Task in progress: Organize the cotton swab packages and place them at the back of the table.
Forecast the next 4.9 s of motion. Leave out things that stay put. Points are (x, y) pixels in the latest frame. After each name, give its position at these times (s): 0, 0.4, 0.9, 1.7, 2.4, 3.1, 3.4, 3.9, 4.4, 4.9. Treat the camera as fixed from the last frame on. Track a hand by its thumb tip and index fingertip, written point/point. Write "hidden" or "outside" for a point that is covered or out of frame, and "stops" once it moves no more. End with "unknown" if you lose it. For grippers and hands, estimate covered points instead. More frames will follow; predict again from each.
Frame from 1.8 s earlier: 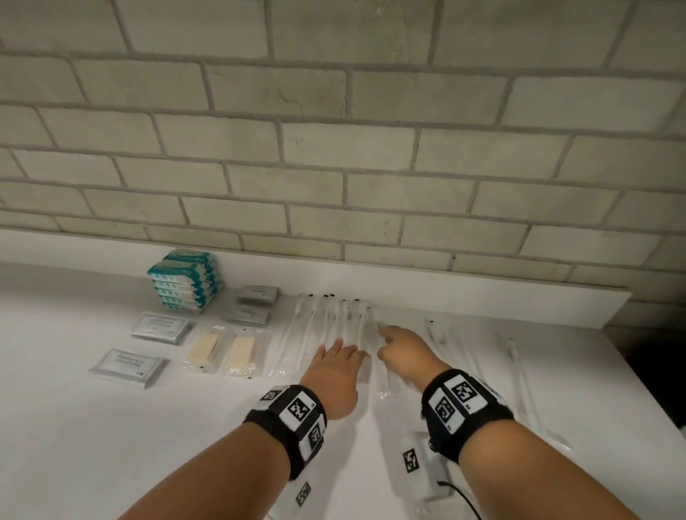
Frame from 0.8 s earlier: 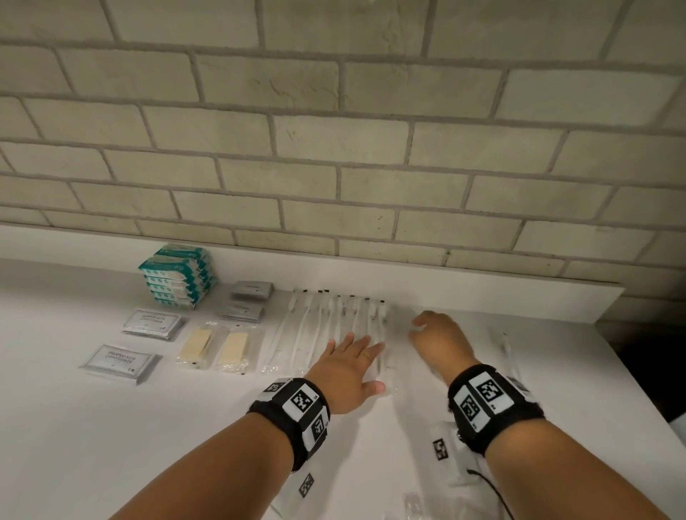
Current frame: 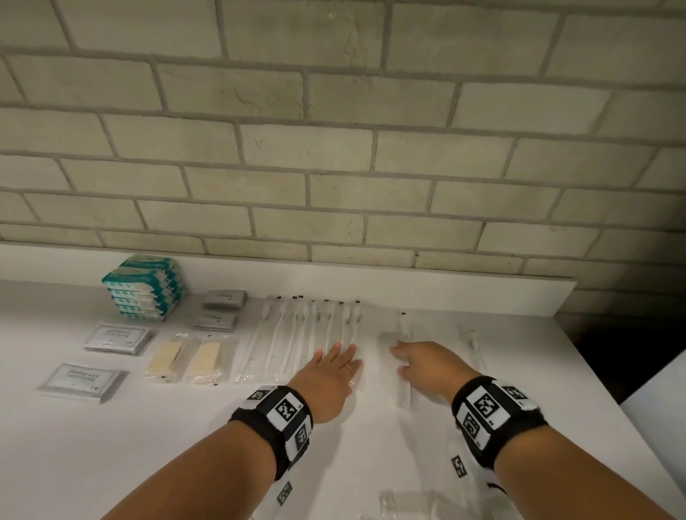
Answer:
long clear swab packet with dark tip: (404, 361) (383, 356) (372, 339) stops
long clear swab packet with dark tip: (475, 354) (475, 354) (487, 387) (383, 347) (377, 343) (386, 340) stops
flat white item in clear wrapper: hidden hidden hidden hidden hidden hidden hidden (407, 488) (390, 492) (375, 504)
flat white item in clear wrapper: hidden hidden hidden hidden hidden outside outside outside (453, 517) (478, 518)
left hand: (343, 384)/(358, 355) (348, 385)/(359, 356) (379, 398)/(385, 365) (371, 375)/(366, 338) (310, 344)/(279, 324) (374, 400)/(364, 368) outside/(438, 472) outside/(384, 517) outside/(372, 493) outside
right hand: (400, 364)/(390, 341) (381, 365)/(374, 323) (481, 358)/(481, 359) (393, 357)/(391, 351) (366, 365)/(375, 324) (443, 402)/(441, 369) outside/(522, 493) outside/(532, 519) outside outside/(472, 513)

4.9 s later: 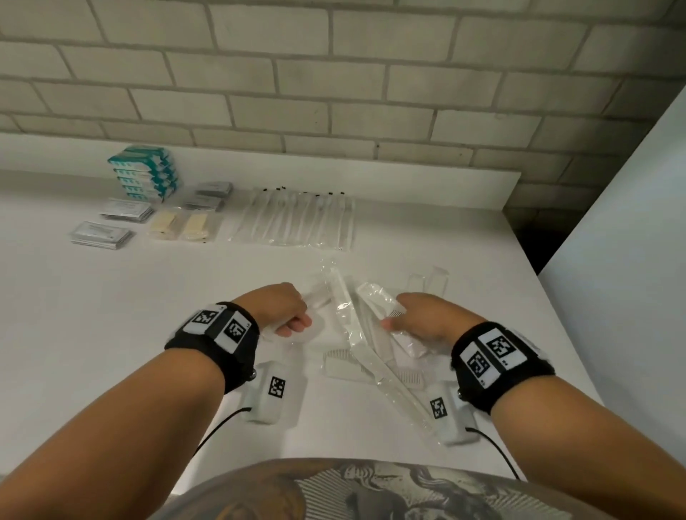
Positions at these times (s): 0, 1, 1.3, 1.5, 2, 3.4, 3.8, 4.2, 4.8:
flat white item in clear wrapper: (313, 300) (354, 291) (352, 284) (341, 266) (336, 267) (398, 246) (361, 207) (386, 219) (380, 257)
flat white item in clear wrapper: (414, 287) (414, 287) (414, 287) (414, 287) (409, 317) (421, 243) (422, 239) (423, 238) (405, 243)
flat white item in clear wrapper: (435, 284) (435, 284) (435, 284) (444, 300) (409, 311) (425, 244) (425, 244) (425, 244) (410, 247)
flat white item in clear wrapper: (390, 317) (426, 294) (448, 296) (441, 283) (405, 319) (450, 249) stops
left hand: (300, 313)/(303, 316) (347, 312)/(334, 300) (345, 305)/(327, 302) (336, 289)/(333, 293) (338, 285)/(335, 290) (371, 245)/(375, 250) (370, 208)/(359, 207) (394, 219)/(380, 226) (385, 282)/(392, 258)
right hand: (378, 321)/(387, 317) (422, 304)/(417, 292) (435, 297)/(444, 294) (424, 292)/(449, 289) (402, 315)/(406, 296) (411, 280)/(398, 254) (417, 284)/(401, 256) (418, 284)/(400, 257) (404, 281)/(412, 274)

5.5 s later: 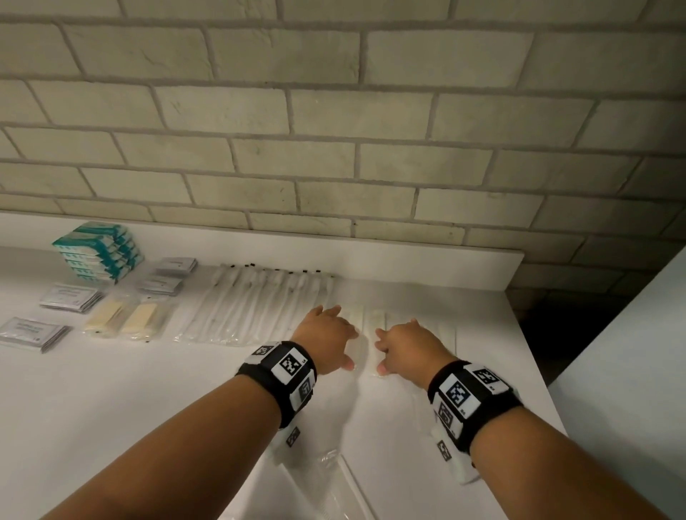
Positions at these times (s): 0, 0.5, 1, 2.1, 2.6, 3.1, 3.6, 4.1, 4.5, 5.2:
flat white item in clear wrapper: (375, 335) (379, 330) (380, 324) (380, 324) (380, 324) (380, 324) (380, 324) (380, 324) (380, 324) (370, 322)
flat white item in clear wrapper: hidden hidden (400, 342) (398, 329) stops
flat white item in clear wrapper: hidden (436, 386) hidden (445, 366) (441, 350) (436, 342) (436, 342) (436, 342) (436, 342) hidden
flat white item in clear wrapper: (445, 340) hidden hidden hidden hidden (464, 356) (456, 350) (452, 307) (462, 350) (459, 334)
left hand: (356, 362)/(358, 326) (378, 369)/(383, 335) (378, 365)/(383, 332) (401, 373)/(410, 347) (395, 371)/(407, 348) (412, 373)/(423, 338) (428, 386)/(432, 346) (425, 385)/(429, 346) (390, 365)/(392, 326) (346, 356)/(348, 328)
right hand: (380, 362)/(378, 340) (422, 398)/(417, 375) (405, 360)/(397, 329) (434, 364)/(450, 365) (448, 341)/(443, 347) (486, 358)/(470, 334) (445, 349)/(462, 334) (452, 315)/(455, 316) (483, 343)/(457, 332) (373, 351)/(376, 337)

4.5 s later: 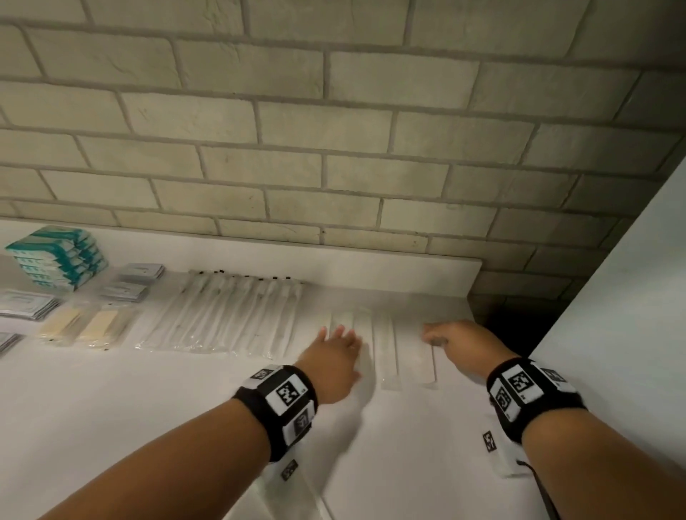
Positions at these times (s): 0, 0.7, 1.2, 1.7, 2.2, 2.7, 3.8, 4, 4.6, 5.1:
flat white item in clear wrapper: (325, 330) (311, 325) (319, 329) (319, 329) (319, 329) (319, 329) (319, 329) (319, 329) (321, 325) (320, 316)
flat white item in clear wrapper: (387, 350) hidden hidden (388, 352) (377, 337) (377, 337) (391, 344) (392, 342) (391, 326) (389, 324)
flat white item in clear wrapper: (423, 354) (421, 338) (421, 338) (422, 346) (423, 354) (410, 348) (420, 331) stops
left hand: (354, 369)/(357, 331) (312, 361)/(315, 334) (333, 371)/(338, 341) (357, 378)/(364, 345) (373, 382)/(379, 344) (379, 387)/(383, 352) (377, 382)/(371, 344) (380, 382)/(374, 345) (347, 377)/(337, 341) (306, 368)/(316, 331)
right hand: (443, 347)/(420, 336) (338, 356)/(343, 342) (367, 361)/(364, 342) (397, 358)/(388, 346) (418, 350)/(407, 333) (424, 357)/(410, 330) (407, 364)/(394, 348) (408, 362)/(394, 348) (380, 367)/(368, 348) (362, 367)/(346, 339)

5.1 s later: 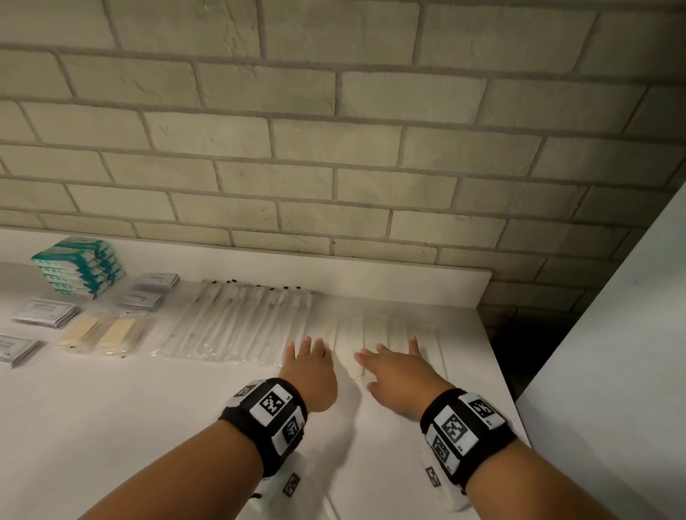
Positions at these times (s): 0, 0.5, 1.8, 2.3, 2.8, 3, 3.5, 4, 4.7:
left hand: (316, 378)/(326, 341) (320, 381)/(330, 343) (341, 376)/(358, 342) (354, 385)/(379, 351) (357, 386)/(381, 349) (357, 386)/(381, 350) (332, 370)/(350, 337) (264, 506)/(286, 456) outside/(206, 481)
right hand: (372, 377)/(356, 349) (367, 376)/(351, 356) (395, 359)/(381, 346) (420, 364)/(406, 355) (460, 372)/(446, 367) (455, 368)/(436, 352) (445, 366)/(431, 342) outside/(336, 492) outside

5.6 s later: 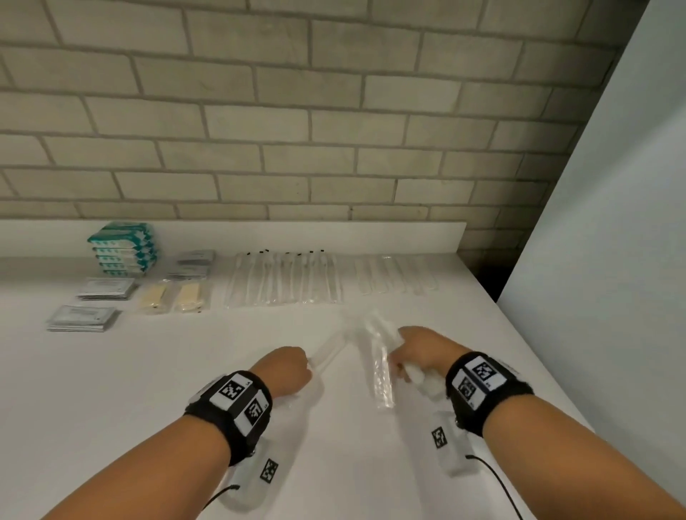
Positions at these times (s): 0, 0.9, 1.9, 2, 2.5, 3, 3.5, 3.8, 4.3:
flat white item in clear wrapper: (327, 352) (356, 341) (371, 335) (373, 335) (376, 334) (378, 312) stops
flat white item in clear wrapper: (382, 373) (418, 317) (438, 300) (430, 300) (433, 315) (431, 312) (437, 305) stops
flat white item in clear wrapper: (397, 348) (448, 361) (448, 361) (448, 361) (448, 361) (440, 350) (425, 332) stops
long white item in clear wrapper: (420, 377) (502, 359) (502, 359) (502, 359) (502, 359) (502, 359) (502, 359) (502, 359) (524, 341)
left hand: (305, 367)/(300, 370) (352, 362)/(347, 344) (371, 348)/(373, 325) (374, 349)/(374, 326) (378, 349)/(377, 326) (411, 353)/(394, 326) (408, 355)/(394, 322) (422, 344)/(411, 308) (431, 353)/(423, 327)
right hand: (398, 364)/(394, 359) (426, 321)/(415, 322) (427, 329)/(419, 323) (419, 328)/(415, 325) (414, 341)/(418, 338) (426, 348)/(439, 318) (425, 338)/(413, 314) (447, 346)/(459, 331) (465, 356)/(475, 326)

